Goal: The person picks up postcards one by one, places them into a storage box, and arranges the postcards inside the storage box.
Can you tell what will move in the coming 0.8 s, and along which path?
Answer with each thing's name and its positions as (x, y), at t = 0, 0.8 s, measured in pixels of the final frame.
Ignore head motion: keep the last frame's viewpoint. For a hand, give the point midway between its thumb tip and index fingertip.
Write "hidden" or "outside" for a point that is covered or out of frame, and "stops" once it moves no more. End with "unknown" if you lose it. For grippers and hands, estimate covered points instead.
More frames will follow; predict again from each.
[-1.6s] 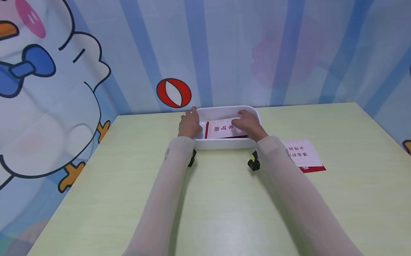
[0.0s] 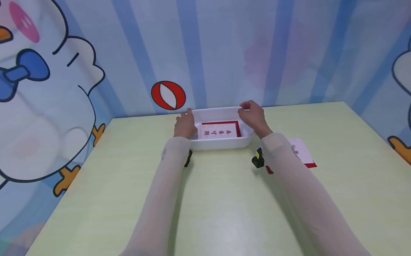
right hand: (238, 110) (255, 112)

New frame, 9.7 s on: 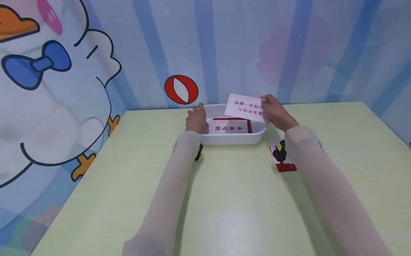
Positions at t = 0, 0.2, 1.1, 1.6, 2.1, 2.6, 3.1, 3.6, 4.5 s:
pale pink postcard with two lines of red text: (247, 108) (243, 109) (236, 112) (233, 115) (233, 119) (231, 123) stops
right hand: (257, 102) (254, 103) (246, 104) (242, 106) (240, 109) (239, 111) (237, 116) (236, 120) (236, 122)

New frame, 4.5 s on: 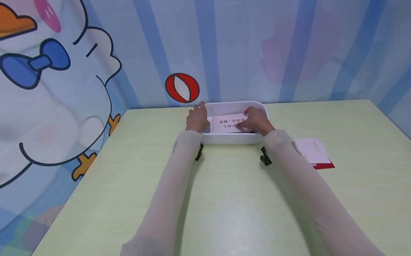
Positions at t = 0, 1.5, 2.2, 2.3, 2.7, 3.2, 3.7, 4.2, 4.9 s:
right hand: (238, 121) (238, 123) (238, 123) (238, 123) (238, 123) (237, 117) (239, 113) (246, 106) (261, 102)

